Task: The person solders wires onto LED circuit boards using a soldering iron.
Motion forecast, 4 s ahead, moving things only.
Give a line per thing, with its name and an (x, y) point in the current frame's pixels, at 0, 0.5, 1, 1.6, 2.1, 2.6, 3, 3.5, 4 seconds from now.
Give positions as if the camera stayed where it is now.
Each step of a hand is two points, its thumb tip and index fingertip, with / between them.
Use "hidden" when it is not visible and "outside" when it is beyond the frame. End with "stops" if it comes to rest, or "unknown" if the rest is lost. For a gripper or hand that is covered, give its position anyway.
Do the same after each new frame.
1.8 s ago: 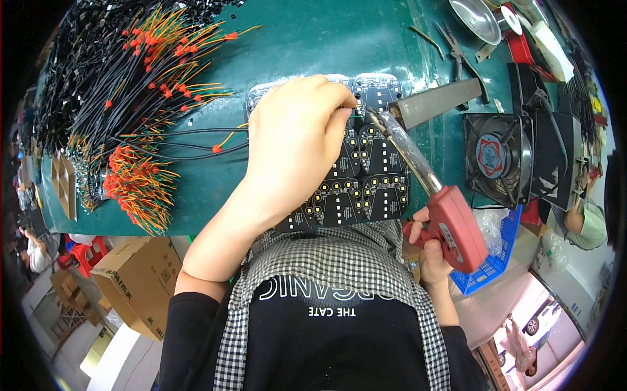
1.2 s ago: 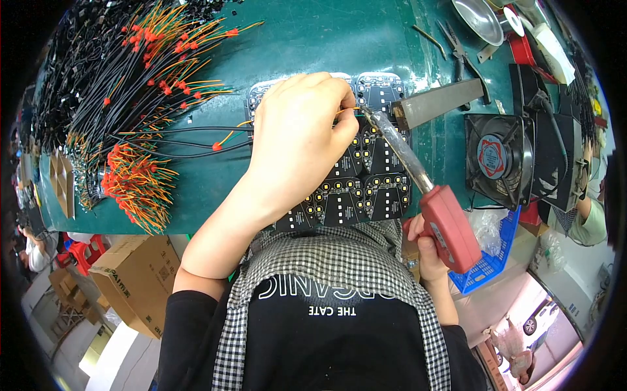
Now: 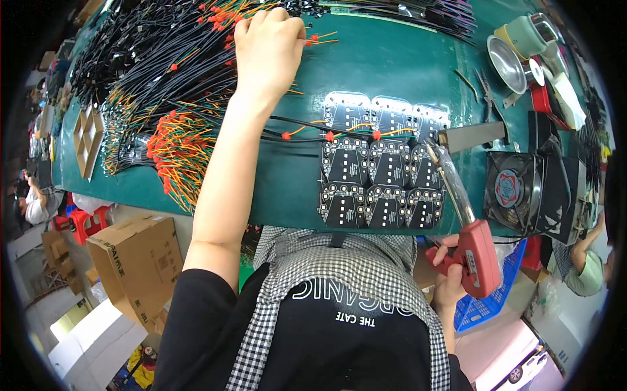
red soldering gun: (474, 238) (468, 256) (427, 253) (418, 246) stops
black cable with red grommet: hidden (297, 49) (225, 134) stops
left hand: (297, 40)/(297, 33) (309, 56)/(307, 50) (303, 179)/(313, 170) (301, 182)/(317, 169) (299, 183)/(317, 169) (298, 182)/(317, 168) (298, 182)/(317, 168) (301, 185)/(318, 170) (308, 185)/(319, 172)
right hand: (451, 268)/(459, 230) (441, 288)/(453, 247) (400, 290)/(418, 237) (387, 282)/(410, 232) (380, 280)/(406, 239) (382, 280)/(407, 240) (385, 284)/(410, 238) (387, 283)/(410, 240) (383, 281)/(405, 240)

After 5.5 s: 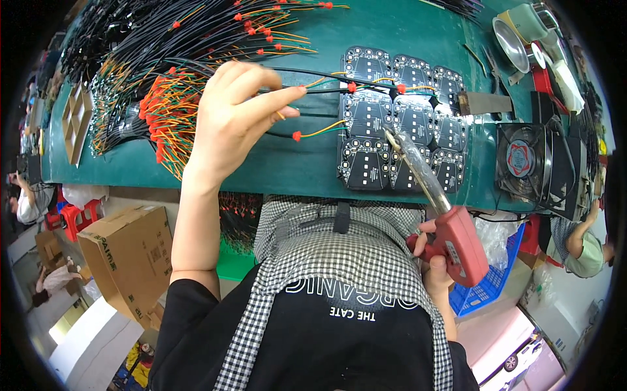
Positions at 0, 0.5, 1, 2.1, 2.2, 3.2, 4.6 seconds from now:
red soldering gun: (454, 224) (439, 248) (436, 250) (431, 249) (431, 249) (432, 250) (431, 245)
left hand: (285, 115)/(298, 94) (326, 180)/(327, 169) (331, 183)/(326, 180) (329, 179)/(328, 171) (328, 179)/(328, 171) (336, 178)/(330, 173) (330, 172)/(323, 166)
right hand: (431, 265)/(434, 215) (413, 282)/(424, 236) (408, 285)/(420, 242) (401, 284)/(416, 243) (401, 285)/(417, 243) (398, 285)/(417, 242) (396, 281)/(413, 242)

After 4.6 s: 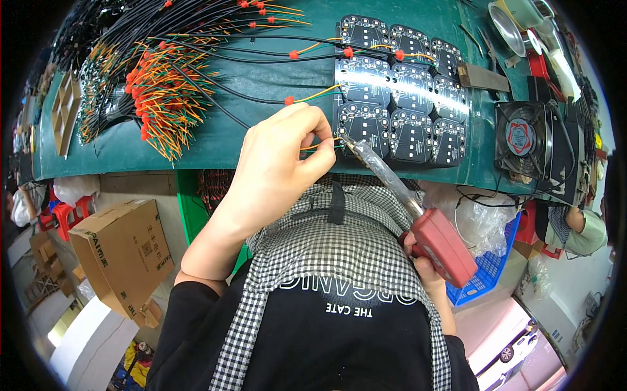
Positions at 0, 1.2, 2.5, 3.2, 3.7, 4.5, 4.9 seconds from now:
red soldering gun: (431, 227) (454, 216) (457, 194) (456, 196) (469, 198) (460, 199) (454, 202)
black cable with red grommet: (230, 114) (247, 120) stops
left hand: (324, 144)/(316, 138) (265, 8)/outside (375, 97)/(370, 87) (380, 91)/(372, 84) (376, 96)/(370, 89) (374, 104)/(372, 100) (379, 101)/(375, 97)
right hand: (396, 266)/(412, 224) (438, 260)/(427, 211) (435, 233)/(443, 183) (431, 234)/(444, 185) (456, 239)/(446, 192) (442, 241)/(444, 189) (433, 239)/(440, 193)

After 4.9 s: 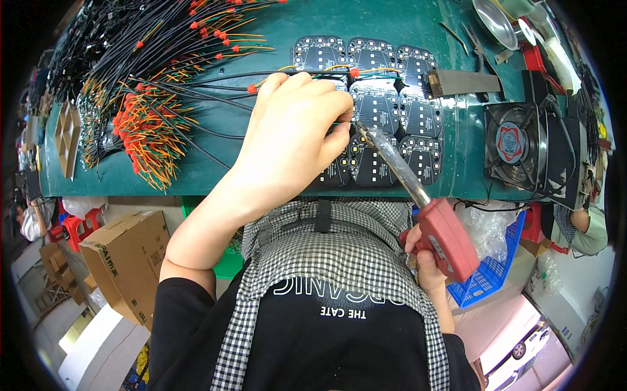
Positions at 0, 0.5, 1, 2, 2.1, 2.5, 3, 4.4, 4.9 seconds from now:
red soldering gun: (437, 216) (439, 215) (477, 231) hidden hidden (456, 252) (437, 252) (446, 253) (437, 247)
black cable with red grommet: (233, 105) (233, 105) (226, 103) (243, 120) stops
black cable with red grommet: hidden hidden hidden (272, 37) (266, 35) (221, 150) (234, 147) (233, 142) (234, 142)
left hand: (343, 123)/(337, 121) (343, 125)/(337, 122) (342, 123)/(339, 118) (264, 37)/(263, 34) (275, 37)/(272, 30) (343, 173)/(340, 163) (337, 173)/(340, 167) (334, 174)/(336, 161) (332, 167)/(334, 165)
right hand: (411, 256)/(424, 206) (405, 255)/(424, 205) (447, 281)/(441, 220) unknown

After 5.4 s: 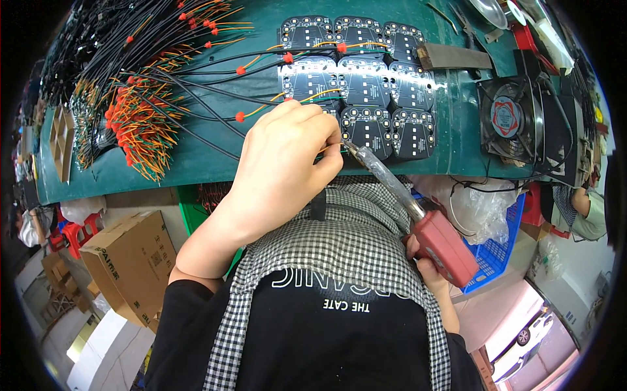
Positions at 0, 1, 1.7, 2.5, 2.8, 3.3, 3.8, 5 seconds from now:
red soldering gun: (432, 229) (429, 228) (569, 205) (592, 133) (588, 190) (516, 229) (493, 232) (450, 185)
black cable with red grommet: (223, 119) (217, 120) (225, 121) (223, 115) (218, 121) (209, 129) stops
left hand: (326, 145)/(325, 143) (325, 142)/(324, 140) (304, 140)/(305, 136) (311, 141)/(309, 139) (320, 140)/(315, 138) (443, 146)/(449, 117) (460, 99)/(447, 101) (246, 35)/(258, 50)
right hand: (400, 264)/(414, 226) (400, 268)/(420, 223) (557, 212)/(559, 199) (583, 147)/(578, 130) (580, 215)/(576, 178) (485, 254)/(489, 199) (455, 267)/(453, 206) (385, 205)/(452, 165)

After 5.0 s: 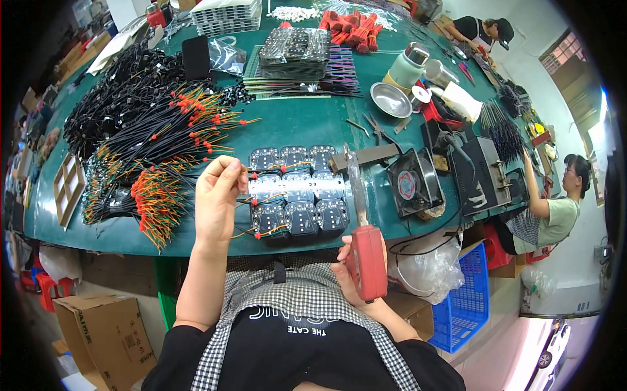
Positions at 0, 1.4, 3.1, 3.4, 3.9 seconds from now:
red soldering gun: (366, 242) (232, 204) (287, 211) (331, 223) (369, 256)
dark needle-nose pliers: (378, 131) (377, 136) (360, 119) (382, 101) (437, 165)
left hand: (234, 161)/(239, 170) (281, 265)/(274, 240) (298, 275)/(292, 250) (296, 266)/(289, 251) (314, 277)/(309, 264)
right hand: (323, 267)/(364, 228) (390, 146)/(394, 141) (355, 131)/(370, 130) (395, 105)/(386, 110) (454, 195)/(441, 175)

